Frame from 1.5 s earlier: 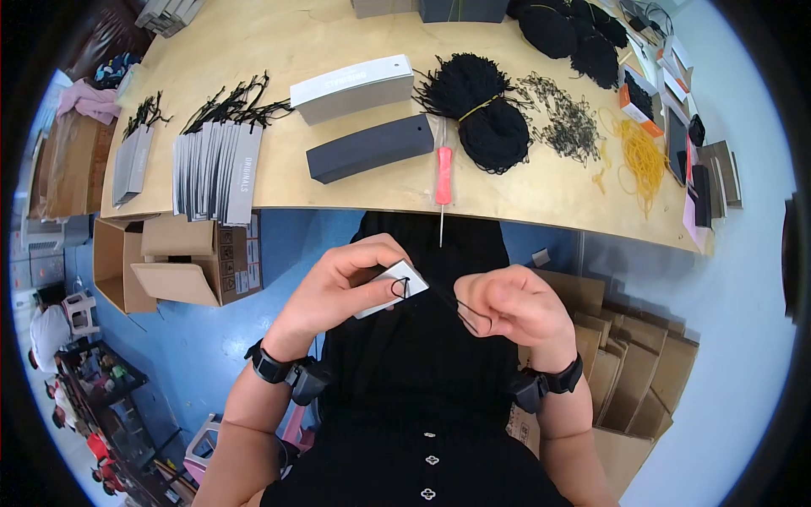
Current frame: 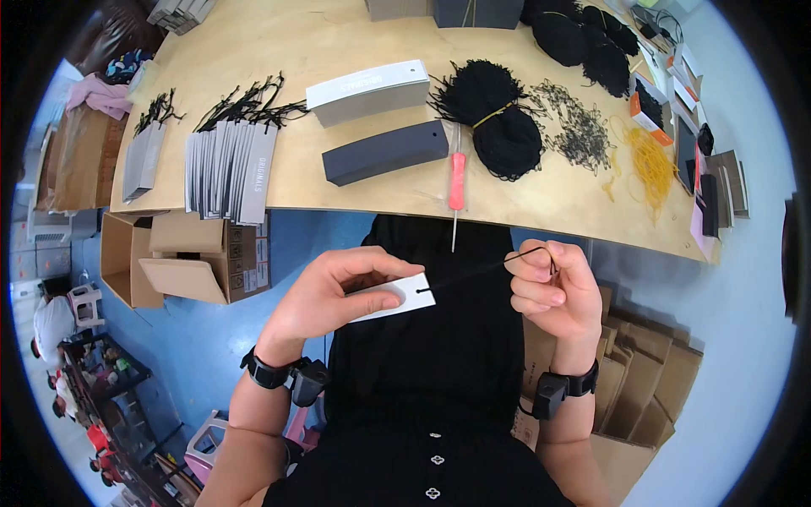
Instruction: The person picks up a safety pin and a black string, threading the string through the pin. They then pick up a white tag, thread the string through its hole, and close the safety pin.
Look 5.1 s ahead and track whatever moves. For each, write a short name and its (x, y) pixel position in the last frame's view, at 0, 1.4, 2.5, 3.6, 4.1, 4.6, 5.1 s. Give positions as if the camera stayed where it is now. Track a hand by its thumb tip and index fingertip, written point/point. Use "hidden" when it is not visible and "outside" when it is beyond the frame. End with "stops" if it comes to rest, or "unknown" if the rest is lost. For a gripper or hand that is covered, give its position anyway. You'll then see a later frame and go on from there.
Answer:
white hang tag: (393, 298) (262, 180) stops
black string: hidden (510, 175) (481, 228) (492, 256) (497, 242) (489, 227) (491, 232)
left hand: (397, 305)/(411, 267) (458, 237)/(477, 224) (467, 229)/(482, 234) (488, 267)/(492, 264) (491, 246)/(488, 242) (482, 230)/(480, 230) (486, 234)/(482, 234)
right hand: (552, 241)/(548, 265) (508, 178)/(516, 171) (508, 247)/(512, 230) (492, 266)/(498, 246) (525, 221)/(524, 215) (572, 178)/(573, 167) (582, 178)/(581, 170)

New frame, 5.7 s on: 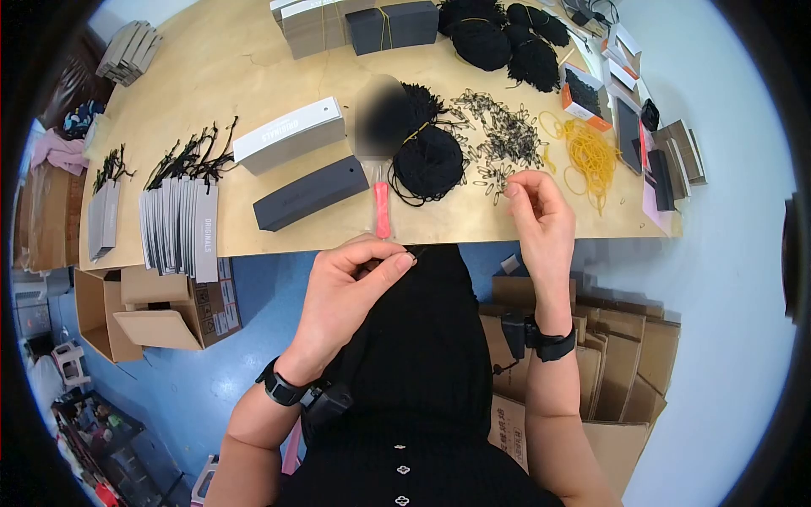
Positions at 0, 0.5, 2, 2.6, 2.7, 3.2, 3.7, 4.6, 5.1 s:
black string: (414, 257) (421, 255) (429, 263) (430, 263) (430, 263) (431, 264) (432, 268) (430, 269) (418, 267)
small black safety pin: (506, 189) (458, 240) (438, 262) (439, 264) (437, 263) (437, 264) (440, 266) (434, 270) (421, 269)
left hand: (405, 262)/(408, 260) (416, 260)/(415, 255) (417, 274)/(421, 266) (416, 275)/(420, 266) (417, 274)/(421, 265) (417, 276)/(420, 267) (421, 275)/(426, 269) (415, 273)/(427, 268) (406, 268)/(417, 262)
right hand: (514, 186)/(512, 184) (465, 245)/(476, 240) (435, 262)/(446, 262) (435, 266)/(449, 262) (435, 266)/(447, 263) (434, 265)/(444, 266) (435, 268)/(446, 270) (432, 272)/(437, 279) (427, 270)/(434, 259)

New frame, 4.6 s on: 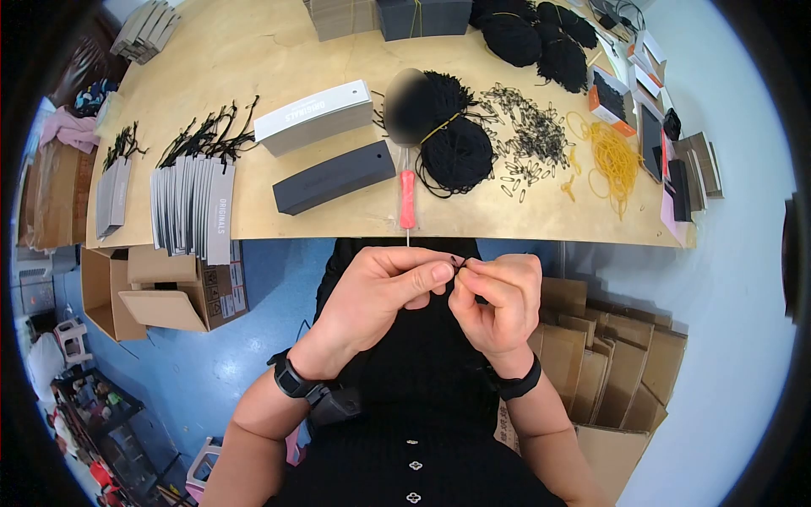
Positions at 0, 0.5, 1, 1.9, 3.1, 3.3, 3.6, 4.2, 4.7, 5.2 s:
black string: (457, 264) (445, 261) (444, 265) (438, 271) (436, 296) (434, 289) (429, 273) (429, 270) (439, 281) (426, 275)
left hand: (443, 267)/(454, 262) (434, 261)/(444, 256) (436, 269)/(441, 260) (427, 277)/(435, 270) (429, 285)/(440, 284) (428, 285)/(439, 287) (421, 279)/(417, 270) (420, 275)/(426, 266) (411, 281)/(419, 274) (414, 273)/(417, 265)
right hand: (459, 267)/(466, 275) (453, 265)/(463, 254) (451, 268)/(459, 256) (457, 283)/(460, 272) (452, 291)/(448, 279) (450, 299)/(448, 284) (445, 278)/(445, 264) (437, 277)/(448, 270) (478, 285)/(483, 285) (428, 287)/(423, 255)

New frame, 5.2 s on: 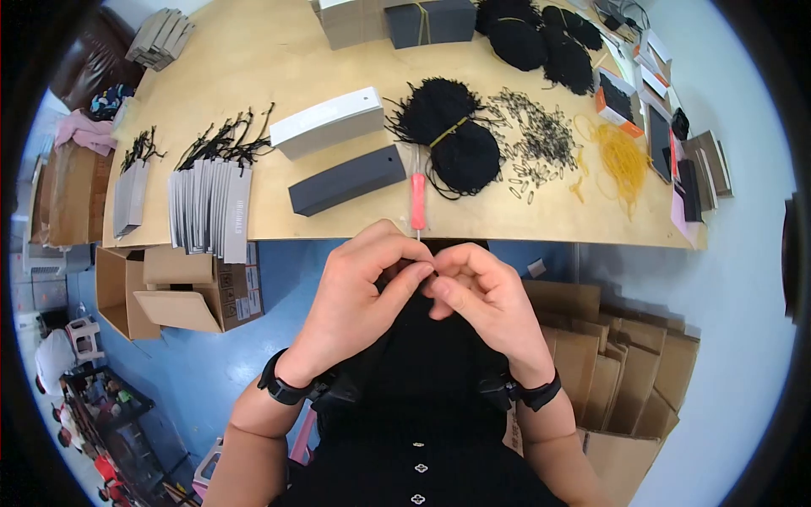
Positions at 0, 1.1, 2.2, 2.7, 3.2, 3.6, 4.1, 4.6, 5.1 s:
black string: (433, 273) (435, 278) (420, 270) (414, 307) (408, 308) (403, 307) (413, 299) hidden hidden
white hang tag: hidden (357, 168) (404, 265) (394, 304) (387, 310) (380, 303) (373, 304) (330, 258) (236, 209)
left hand: (422, 270)/(425, 263) (364, 177)/(361, 151) (406, 275)/(409, 248) (401, 313)/(412, 296) (393, 321)/(405, 303) (391, 318)/(402, 293) (391, 315)/(402, 282) (316, 260)/(328, 199) (220, 199)/(223, 157)
right hand: (436, 284)/(432, 253) (448, 295)/(451, 292) (432, 290)/(437, 288) (417, 317)/(422, 307) (420, 289)/(417, 298) (424, 318)/(432, 322) (435, 314)/(441, 318) (510, 246)/(466, 234) (476, 284)/(449, 275)

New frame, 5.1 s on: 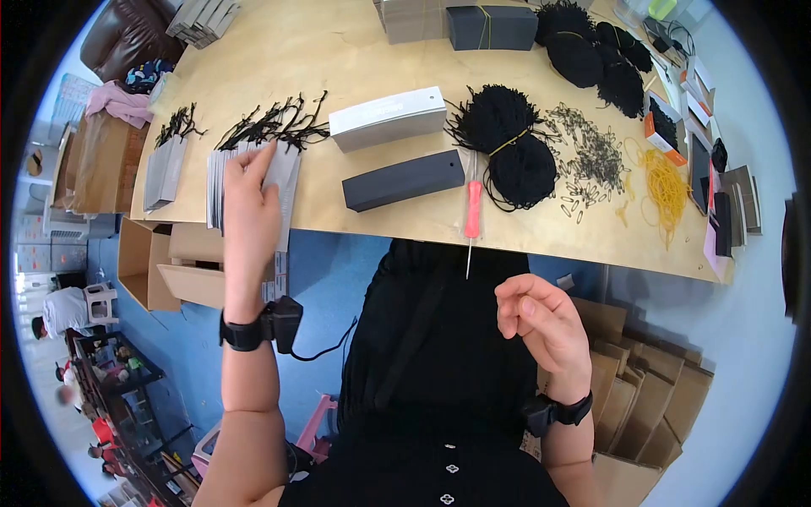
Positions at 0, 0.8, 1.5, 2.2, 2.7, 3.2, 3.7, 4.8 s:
black string: hidden hidden (490, 267) (507, 272) (502, 275) (509, 280) (493, 270) (493, 264)
left hand: (265, 185)/(271, 141) (481, 265)/(499, 255) (490, 245)/(510, 254) (491, 261)/(506, 281) (492, 265)/(502, 281) (491, 276)/(498, 277) (486, 270)/(488, 269) (482, 263)/(485, 261)
right hand: (525, 300)/(499, 288) (517, 248)/(518, 235) (486, 316)/(485, 300) (515, 293)/(527, 271) (501, 280)/(509, 271) (519, 283)/(527, 280) (572, 246)/(578, 241) (536, 263)/(525, 272)

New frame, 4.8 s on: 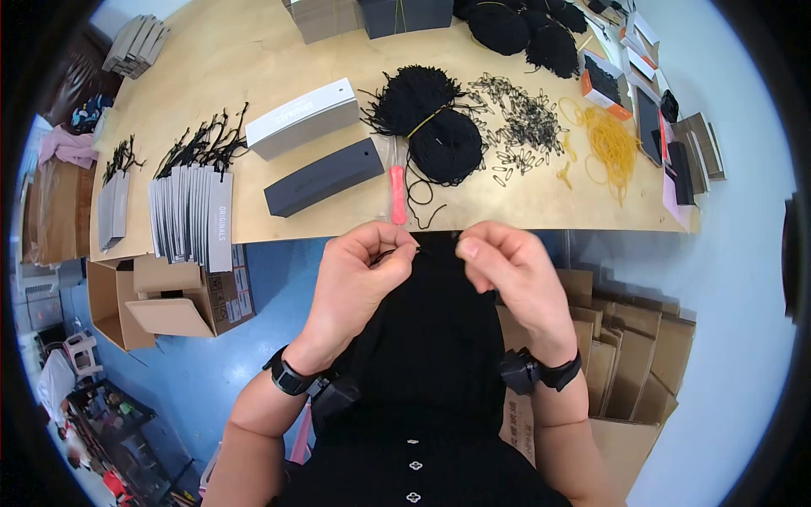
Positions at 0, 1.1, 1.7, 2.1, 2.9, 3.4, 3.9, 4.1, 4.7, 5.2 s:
black string: (422, 247) (425, 250) (427, 255) (421, 254) (422, 277) (419, 256) (415, 258) (415, 258) (420, 260) (433, 259)
small black safety pin: (457, 242) (433, 252) (432, 256) hidden hidden hidden hidden hidden hidden (441, 253)
left hand: (410, 249)/(413, 246) (414, 251)/(417, 245) (415, 255)/(418, 249) (405, 258)/(413, 250) (413, 270)/(425, 271) (410, 261)/(406, 256) (408, 260)/(408, 260) (409, 260)/(410, 261) (413, 263)/(415, 257) (415, 265)/(432, 253)
right hand: (465, 239)/(458, 251) (440, 251)/(428, 263) (441, 264)/(447, 248) (431, 267)/(438, 262) (439, 279)/(429, 261) (436, 268)/(437, 253) (428, 271)/(432, 257) (427, 271)/(431, 258) (436, 261)/(438, 255) (452, 255)/(453, 248)

